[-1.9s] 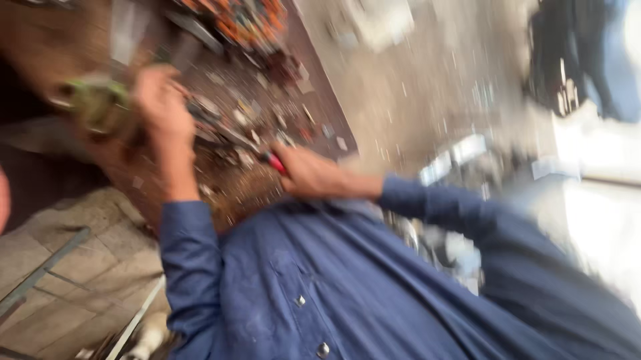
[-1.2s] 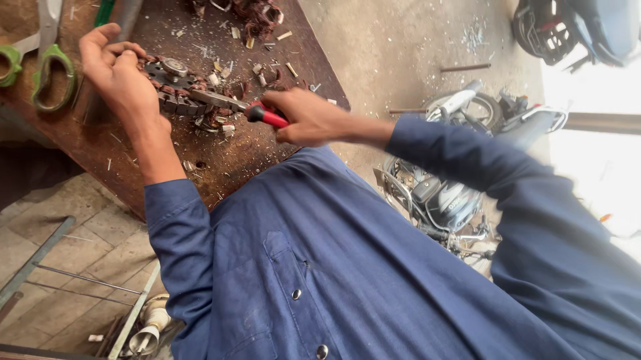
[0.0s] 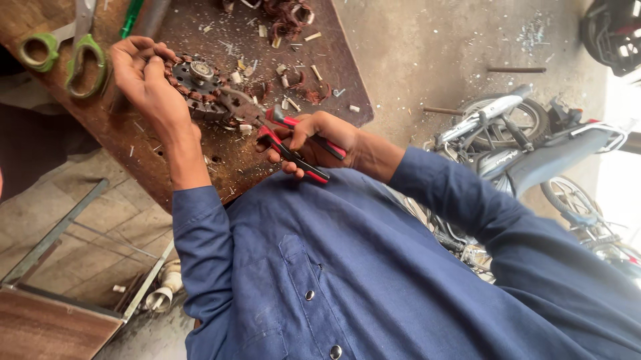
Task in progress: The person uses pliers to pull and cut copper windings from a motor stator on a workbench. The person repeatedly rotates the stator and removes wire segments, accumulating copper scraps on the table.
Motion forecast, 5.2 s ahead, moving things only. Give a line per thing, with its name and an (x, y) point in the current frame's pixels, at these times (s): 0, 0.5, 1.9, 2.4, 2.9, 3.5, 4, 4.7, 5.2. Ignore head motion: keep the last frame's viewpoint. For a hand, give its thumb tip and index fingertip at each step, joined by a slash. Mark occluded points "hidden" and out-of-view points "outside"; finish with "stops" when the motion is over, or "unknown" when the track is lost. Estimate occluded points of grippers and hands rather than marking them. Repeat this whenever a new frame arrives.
red and black handled pliers: (270, 125) (267, 114) (284, 105) (272, 103) (275, 101) (272, 96) (272, 101) (268, 103) (269, 77)
round motor stator with dark copper windings: (197, 83) (199, 79) (200, 78) (192, 61) (195, 55) (196, 52) (200, 51) (204, 54) (205, 59)
left hand: (157, 57)/(148, 44) (160, 62)/(161, 44) (168, 57)/(163, 46) (153, 11)/(153, 9) (175, 17)/(157, 8) (176, 16)/(156, 9) (186, 15)/(164, 3) (187, 30)/(151, 23) (183, 34)/(154, 21)
right hand: (295, 145)/(263, 144) (286, 145)/(275, 139) (308, 133)/(288, 131) (296, 126)/(279, 128) (300, 123)/(285, 124) (292, 119)/(263, 116) (293, 127)/(269, 126) (297, 130)/(265, 129) (290, 113)/(280, 81)

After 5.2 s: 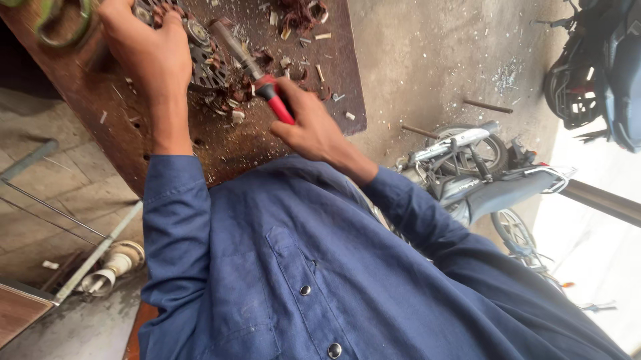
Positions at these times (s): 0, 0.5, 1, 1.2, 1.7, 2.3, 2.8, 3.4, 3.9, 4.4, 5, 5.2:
red and black handled pliers: (260, 82) (270, 102) (270, 112) (266, 110) (258, 98) (259, 101) (257, 109) (255, 115) (246, 124) (237, 129) (241, 115) (240, 113)
round motor stator with dark copper windings: (190, 46) (189, 46) (194, 52) (191, 44) (180, 23) (177, 25) (183, 36) (189, 41) (173, 59) (170, 49) (174, 51) (170, 47)
left hand: (170, 14)/outside (176, 14)/outside outside outside outside outside outside (180, 2)/outside (159, 21)/(126, 2) (157, 7)/outside (161, 10)/outside (160, 2)/outside
right hand: (276, 123)/(271, 88) (291, 138)/(276, 134) (295, 142)/(277, 141) (291, 139)/(273, 137) (289, 124)/(255, 123) (271, 114)/(263, 120) (263, 129)/(262, 128) (272, 149)/(249, 123) (270, 149)/(260, 106) (270, 172)/(226, 150) (273, 155)/(243, 133) (273, 141)/(231, 125)

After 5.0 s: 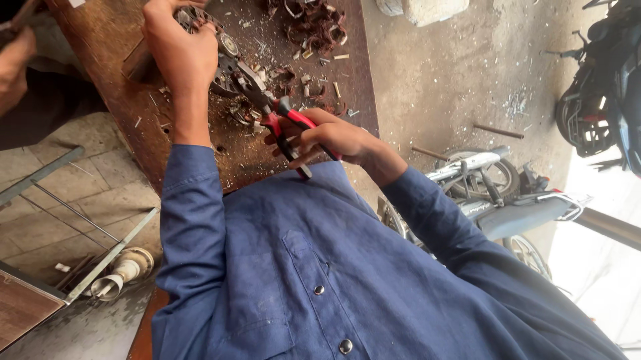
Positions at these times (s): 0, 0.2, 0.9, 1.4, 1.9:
red and black handled pliers: (274, 110) (275, 108) (265, 105) (274, 120) (276, 127)
left hand: (210, 19)/(193, 5) (210, 13)/outside (199, 13)/outside (202, 12)/(187, 1) (214, 27)/(211, 12)
right hand: (302, 147)/(274, 128) (304, 132)/(265, 119) (284, 142)/(274, 118) (293, 154)/(284, 119) (281, 145)/(266, 131)

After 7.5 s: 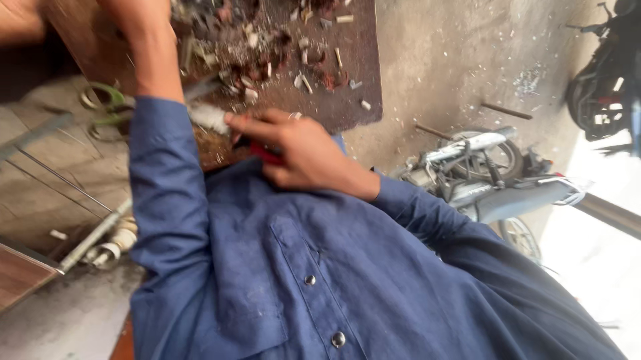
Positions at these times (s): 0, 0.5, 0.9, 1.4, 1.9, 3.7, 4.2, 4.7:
red and black handled pliers: (238, 135) (268, 81) (270, 83) (278, 89) (276, 79) (258, 70) (260, 81) (267, 80)
right hand: (269, 163)/(228, 119) (282, 122)/(272, 59) (287, 124)/(277, 63) (302, 130)/(275, 96) (284, 99)/(270, 87) (297, 105)/(271, 48) (292, 82)/(250, 83) (277, 91)/(261, 94)

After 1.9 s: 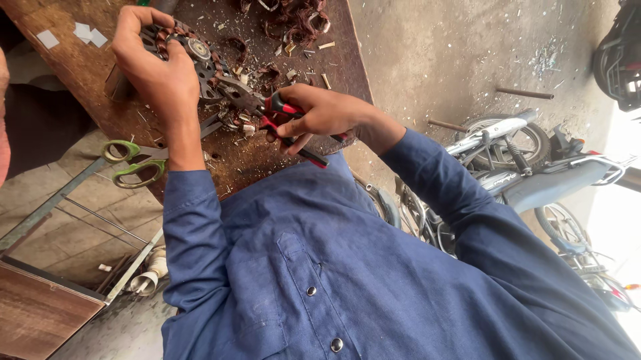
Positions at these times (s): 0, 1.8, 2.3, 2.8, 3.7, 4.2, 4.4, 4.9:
red and black handled pliers: (270, 112) (254, 107) (256, 117) (263, 115) (271, 102) (270, 139) (266, 132) (253, 126)
round motor stator with dark copper windings: (192, 61) hidden hidden (198, 67) (198, 79) stops
right hand: (280, 129)/(267, 119) (293, 132)/(263, 87) (283, 115)/(248, 120) (272, 123)/(260, 127) (278, 128)/(261, 110) (294, 173)/(266, 141) (288, 159)/(253, 136) (277, 154)/(259, 123)

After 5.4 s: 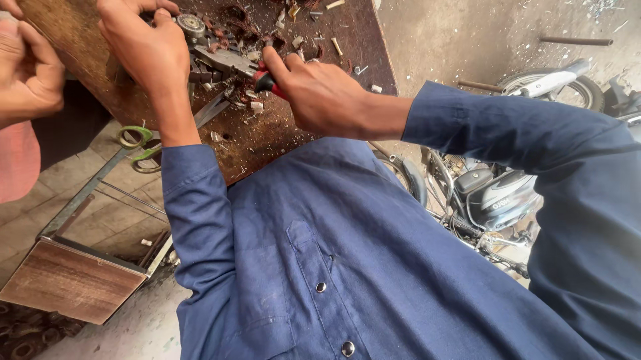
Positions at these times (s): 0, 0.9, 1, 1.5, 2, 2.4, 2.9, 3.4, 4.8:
red and black handled pliers: (256, 74) (264, 91) (263, 91) (255, 90) (265, 68) (290, 104) (290, 102) (276, 103) (270, 89)
left hand: (163, 10)/(144, 3) outside (158, 1)/outside outside/(165, 15) outside outside outside/(155, 6) (184, 2)/outside outside
right hand: (294, 93)/(272, 47) (293, 105)/(249, 106) (287, 103)/(250, 104) (289, 121)/(266, 79) (304, 80)/(279, 34) (310, 136)/(293, 121) (314, 136)/(292, 119) (311, 127)/(278, 114) (305, 114)/(271, 106)

